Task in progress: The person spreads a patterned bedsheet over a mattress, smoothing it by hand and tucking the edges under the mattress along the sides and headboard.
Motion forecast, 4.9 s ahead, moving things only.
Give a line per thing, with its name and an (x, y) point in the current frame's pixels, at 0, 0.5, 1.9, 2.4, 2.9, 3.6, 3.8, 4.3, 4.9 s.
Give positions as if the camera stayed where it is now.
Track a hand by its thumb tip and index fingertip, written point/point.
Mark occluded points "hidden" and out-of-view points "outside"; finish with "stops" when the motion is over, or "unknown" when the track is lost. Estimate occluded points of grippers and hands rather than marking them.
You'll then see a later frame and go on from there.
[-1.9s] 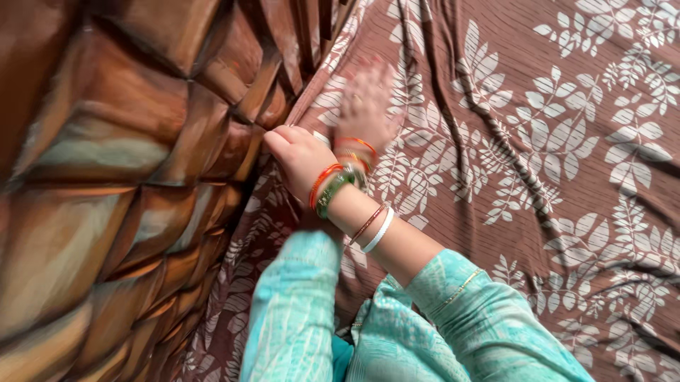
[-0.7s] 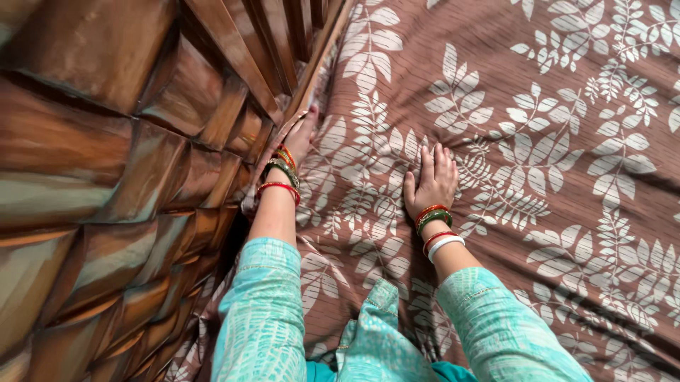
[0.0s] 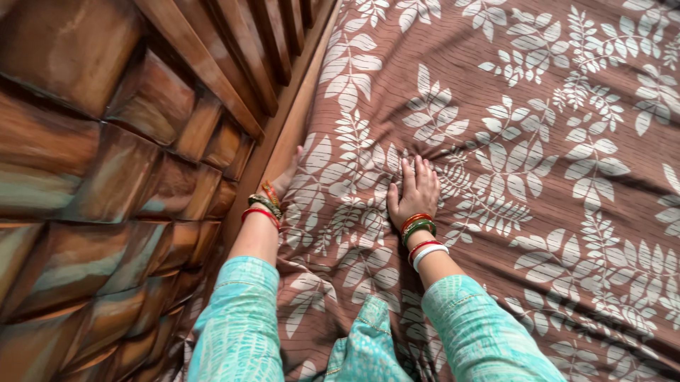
brown leaf-patterned bedsheet: (489, 175) (485, 182) (466, 268) stops
left hand: (297, 150)/(295, 153) (325, 218)/(288, 179) (326, 218)/(291, 183) (325, 218)/(290, 182) (326, 210)/(291, 178) (320, 233)/(292, 192) (278, 291)/(254, 248) (251, 348)/(223, 316) (250, 344)/(222, 312)
right hand: (393, 184)/(406, 159) (393, 182)/(406, 156) (369, 248)/(392, 221) (369, 248)/(391, 219) (340, 288)/(371, 268) (344, 284)/(373, 264) (345, 282)/(373, 263) (348, 283)/(377, 263) (350, 280)/(378, 261)

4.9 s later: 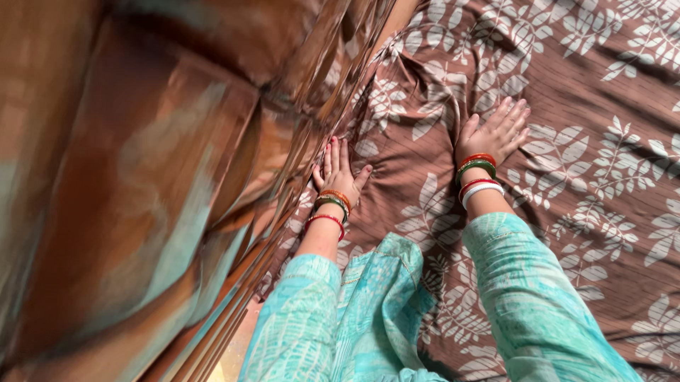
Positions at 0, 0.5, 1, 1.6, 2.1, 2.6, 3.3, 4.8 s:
brown leaf-patterned bedsheet: (521, 170) (511, 187) (493, 186) (510, 245) (508, 225) (526, 218) (536, 212) (457, 325)
left hand: (369, 167)/(341, 139) (369, 187)/(341, 157) (360, 223)/(345, 199) (390, 193)/(366, 162) (368, 198)/(339, 159) (345, 176)/(347, 193) (324, 206)/(330, 219) (258, 305)/(257, 305)
right hand: (476, 118)/(512, 99) (356, 191)/(348, 173) (323, 190)/(312, 176) (280, 264)/(279, 254) (337, 240)/(340, 228) (437, 227)/(430, 245) (435, 228)/(428, 245) (391, 360)/(388, 365)

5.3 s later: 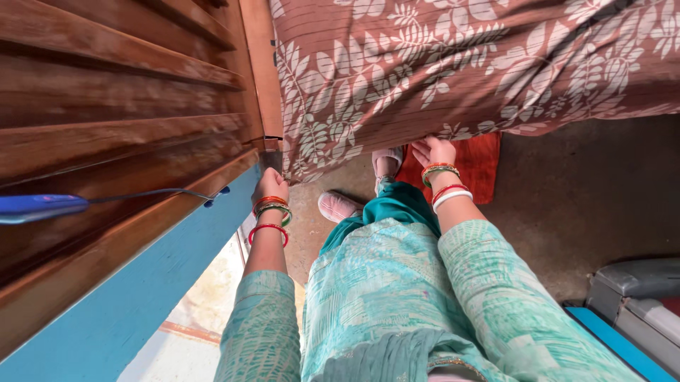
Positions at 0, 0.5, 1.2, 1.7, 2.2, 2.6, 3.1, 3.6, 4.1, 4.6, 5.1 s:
brown leaf-patterned bedsheet: (473, 69) (458, 60) (450, 24) (453, 25) (458, 24) (454, 20) outside outside outside outside outside
left hand: (285, 183)/(278, 183) (281, 183)/(275, 182) (317, 100)/(269, 82) (324, 91)/(324, 78) (342, 79)/(349, 33) (304, 92)/(307, 87) (294, 125)/(284, 103) (328, 75)/(284, 72) (315, 74)/(300, 60) (298, 87)/(271, 96) (364, 94)/(339, 50)
right hand: (429, 139)/(425, 136) (438, 164)/(437, 167) (380, 128)/(368, 132) (372, 133)/(356, 139) (380, 81)/(359, 71) (366, 86)/(347, 80) (384, 118)/(376, 124) (354, 132)/(360, 71) (356, 93)/(352, 80) (350, 107)/(344, 82) (396, 77)/(408, 30)

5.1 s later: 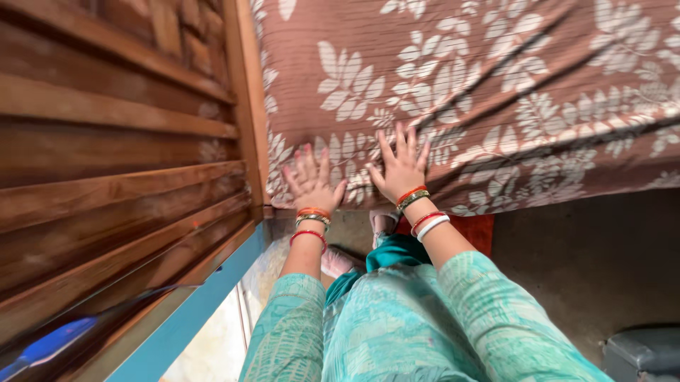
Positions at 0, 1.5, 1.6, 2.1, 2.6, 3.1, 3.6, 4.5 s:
brown leaf-patterned bedsheet: (462, 101) outside outside outside outside outside outside outside
left hand: (345, 180)/(323, 147) (600, 377)/(661, 339) (671, 372)/outside outside outside outside outside outside
right hand: (371, 169)/(380, 134) outside outside outside outside outside outside outside

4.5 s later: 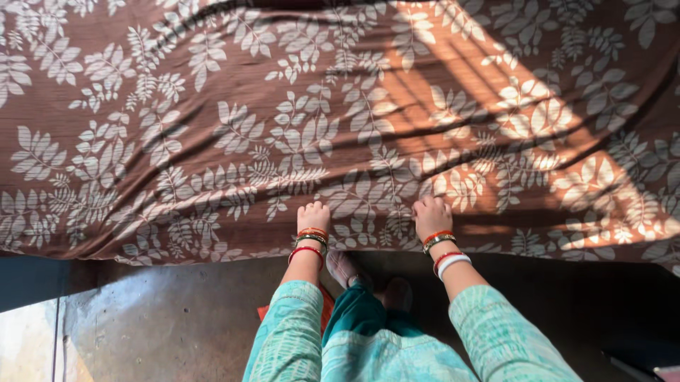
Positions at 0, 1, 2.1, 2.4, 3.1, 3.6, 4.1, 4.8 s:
brown leaf-patterned bedsheet: (340, 127) (328, 165) (375, 160) (389, 164) (380, 162) (334, 163) (281, 169) (241, 165)
left hand: (323, 212)/(323, 213) (299, 217)/(303, 231) (340, 223)/(346, 238) (387, 228)/(394, 232) (391, 239)/(394, 247) (264, 242)/(265, 251) (163, 225)/(171, 236) (154, 231)/(158, 236)
right hand: (415, 216)/(416, 211) (420, 237)/(421, 235) (488, 225)/(485, 234) (489, 240)/(489, 238) (495, 263)/(492, 264) (350, 253)/(351, 250) (249, 225)/(250, 236) (258, 227)/(257, 233)

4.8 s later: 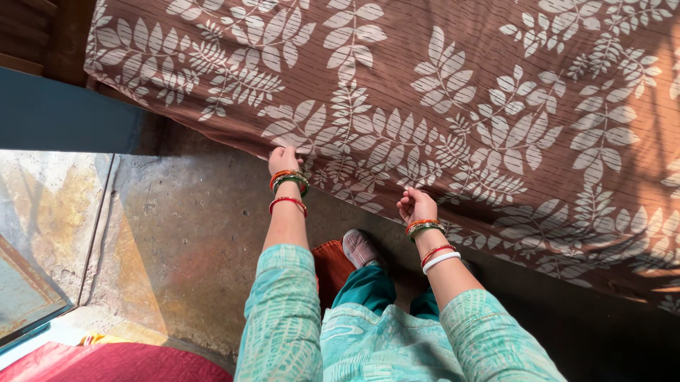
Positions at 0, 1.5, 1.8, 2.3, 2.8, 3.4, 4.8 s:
brown leaf-patterned bedsheet: (425, 111) (672, 182) outside outside outside outside outside
left hand: (291, 147)/(293, 154) (615, 271)/(618, 270) outside outside outside outside outside
right hand: (412, 188)/(409, 195) outside outside outside outside outside outside

